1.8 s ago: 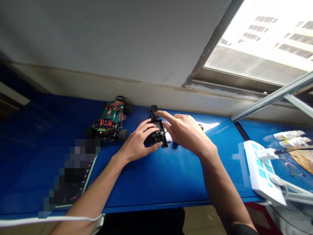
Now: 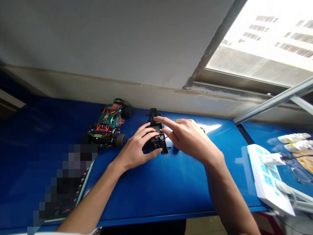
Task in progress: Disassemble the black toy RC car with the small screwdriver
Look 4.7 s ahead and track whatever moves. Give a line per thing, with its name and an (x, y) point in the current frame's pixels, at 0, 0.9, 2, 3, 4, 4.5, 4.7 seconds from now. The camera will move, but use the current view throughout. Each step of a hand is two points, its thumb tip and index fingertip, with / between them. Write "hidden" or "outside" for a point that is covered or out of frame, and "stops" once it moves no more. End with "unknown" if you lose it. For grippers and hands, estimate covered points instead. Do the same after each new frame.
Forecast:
small purple-handled screwdriver: (168, 136) (168, 135) (168, 135) (168, 135) (170, 135) (169, 135) (173, 131)
right hand: (165, 130)/(156, 118) (165, 132)/(157, 118) (166, 131)/(159, 117) (165, 129)/(161, 121) (172, 129)/(160, 116) (169, 129)/(158, 116) (167, 129)/(160, 118)

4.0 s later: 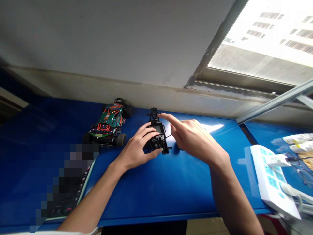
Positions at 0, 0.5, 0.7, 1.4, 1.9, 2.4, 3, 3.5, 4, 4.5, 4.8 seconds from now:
right hand: (173, 129)/(161, 115) (169, 129)/(159, 115) (167, 129)/(160, 117) (171, 131)/(158, 114) (170, 131)/(161, 117) (169, 129)/(162, 120) (169, 131)/(161, 119) (170, 128)/(162, 119) (169, 131)/(160, 118) (168, 129)/(161, 122) (166, 128)/(163, 122)

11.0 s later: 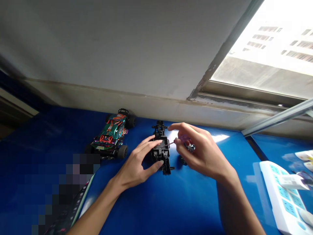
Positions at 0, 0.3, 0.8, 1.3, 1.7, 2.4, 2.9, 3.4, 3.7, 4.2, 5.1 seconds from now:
small purple-handled screwdriver: (180, 140) (175, 140) (178, 138) (181, 139) (181, 139) (184, 143) (179, 144) (168, 144) (166, 147) (163, 150) (165, 153)
left hand: (161, 162)/(162, 143) (152, 149)/(154, 149) (144, 152)/(147, 149) (142, 149)/(145, 148) (141, 149)/(145, 147) (129, 177)/(117, 195) (141, 170)/(132, 185) (161, 165)/(159, 144) (162, 169)/(160, 149) (163, 169)/(160, 149) (163, 169)/(157, 146)
right hand: (177, 142)/(167, 132) (173, 142)/(164, 132) (177, 139)/(166, 130) (179, 141)/(168, 129) (179, 140)/(169, 129) (180, 142)/(169, 132) (176, 145)/(165, 138) (169, 147)/(159, 142) (167, 149)/(156, 143) (164, 150)/(157, 149) (160, 149)/(152, 137)

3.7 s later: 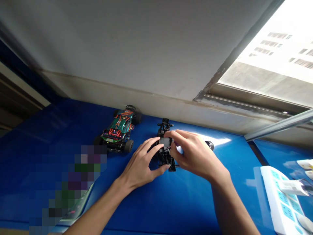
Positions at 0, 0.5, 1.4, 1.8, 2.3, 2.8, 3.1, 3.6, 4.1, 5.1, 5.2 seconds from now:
left hand: (166, 165)/(165, 146) (167, 164)/(165, 146) (168, 164)/(162, 143) (146, 163)/(132, 172) (153, 160)/(138, 168) (166, 162)/(162, 142) (167, 163)/(167, 146) (166, 161)/(163, 140) stops
right hand: (173, 145)/(163, 139) (171, 146)/(164, 145) (168, 144)/(159, 133) (171, 144)/(161, 134) (170, 148)/(158, 130) (167, 144)/(161, 132) (167, 146)/(159, 134) (166, 143)/(160, 135) (168, 147)/(158, 134) stops

